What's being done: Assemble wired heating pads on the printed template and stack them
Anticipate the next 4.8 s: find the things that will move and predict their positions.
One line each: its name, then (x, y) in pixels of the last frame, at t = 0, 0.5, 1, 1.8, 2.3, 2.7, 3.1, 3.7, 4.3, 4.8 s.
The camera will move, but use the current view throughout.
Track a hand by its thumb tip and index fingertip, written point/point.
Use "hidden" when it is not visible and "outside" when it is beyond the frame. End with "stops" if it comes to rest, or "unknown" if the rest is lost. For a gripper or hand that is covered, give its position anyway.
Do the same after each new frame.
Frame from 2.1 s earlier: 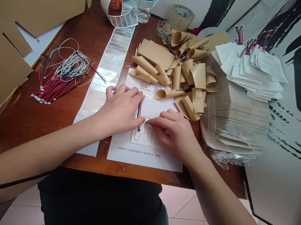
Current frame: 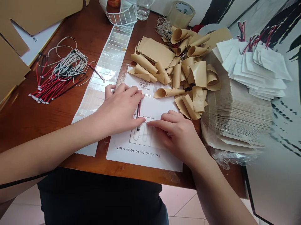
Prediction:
left hand: (144, 118)/(142, 101) (146, 118)/(142, 102) (145, 118)/(144, 97) (145, 119)/(145, 126) stops
right hand: (157, 124)/(146, 126) (160, 123)/(148, 126) (156, 125)/(149, 129) (158, 125)/(153, 127) (159, 125)/(154, 128) (160, 126)/(156, 128) (161, 127)/(158, 130) (160, 141)/(155, 137) (164, 136)/(153, 132) (153, 143)/(145, 142)

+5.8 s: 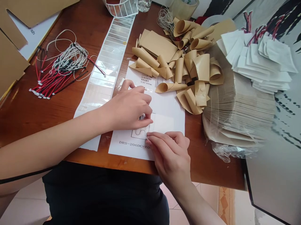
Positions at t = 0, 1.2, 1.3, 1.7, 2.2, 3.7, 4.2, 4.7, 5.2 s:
white heating wire with red-black lead: (142, 130) (145, 124) (145, 124) (145, 122) (141, 131) (141, 130) (141, 127) (142, 130) (142, 130)
left hand: (151, 118)/(143, 120) (151, 130)/(143, 120) (151, 131)/(143, 120) (153, 127)/(149, 119) (142, 138)/(140, 141) (147, 137)/(144, 141) (143, 127)/(139, 131) (140, 128)/(135, 132) (140, 128)/(136, 132)
right hand: (152, 139)/(146, 140) (148, 144)/(146, 144) (148, 144)/(146, 144) (148, 144)/(146, 144) (159, 146)/(152, 143) (163, 141)/(149, 134) (164, 139)/(150, 135) (163, 139)/(148, 138) (164, 138)/(149, 134)

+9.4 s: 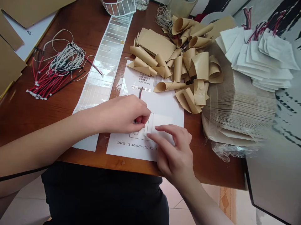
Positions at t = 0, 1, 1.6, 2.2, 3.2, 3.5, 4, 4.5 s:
left hand: (141, 124)/(138, 126) (141, 128)/(139, 133) (141, 125)/(141, 130) (141, 125)/(140, 130) (141, 124)/(140, 128) (142, 123)/(141, 127) (141, 124)/(140, 127) (142, 123)/(144, 125)

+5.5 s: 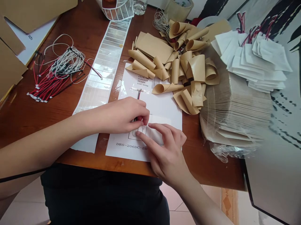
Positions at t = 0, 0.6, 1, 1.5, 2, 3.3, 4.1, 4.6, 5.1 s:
right hand: (153, 144)/(139, 133) (153, 141)/(144, 132) (147, 143)/(138, 132) (148, 143)/(139, 131) (148, 144)/(138, 135) (148, 141)/(142, 130) (154, 140)/(145, 128) (150, 141)/(142, 130) (150, 141)/(142, 129)

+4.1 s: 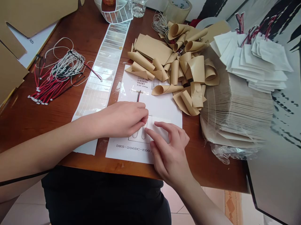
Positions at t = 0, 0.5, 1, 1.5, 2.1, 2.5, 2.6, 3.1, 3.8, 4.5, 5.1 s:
left hand: (141, 123)/(140, 125) (141, 121)/(140, 124) (142, 121)/(140, 124) (141, 118)/(144, 118) (139, 120)/(144, 120) (139, 122)/(144, 120) (139, 121)/(144, 119) (137, 121)/(145, 120) (137, 124)/(142, 121) (138, 125)/(143, 121) (137, 125)/(138, 129)
right hand: (155, 141)/(145, 130) (151, 143)/(142, 131) (150, 143)/(142, 131) (147, 142)/(143, 130) (146, 142)/(144, 128) (145, 142)/(143, 129) (145, 141)/(143, 129) (144, 144)/(140, 130) (144, 144)/(138, 134) stops

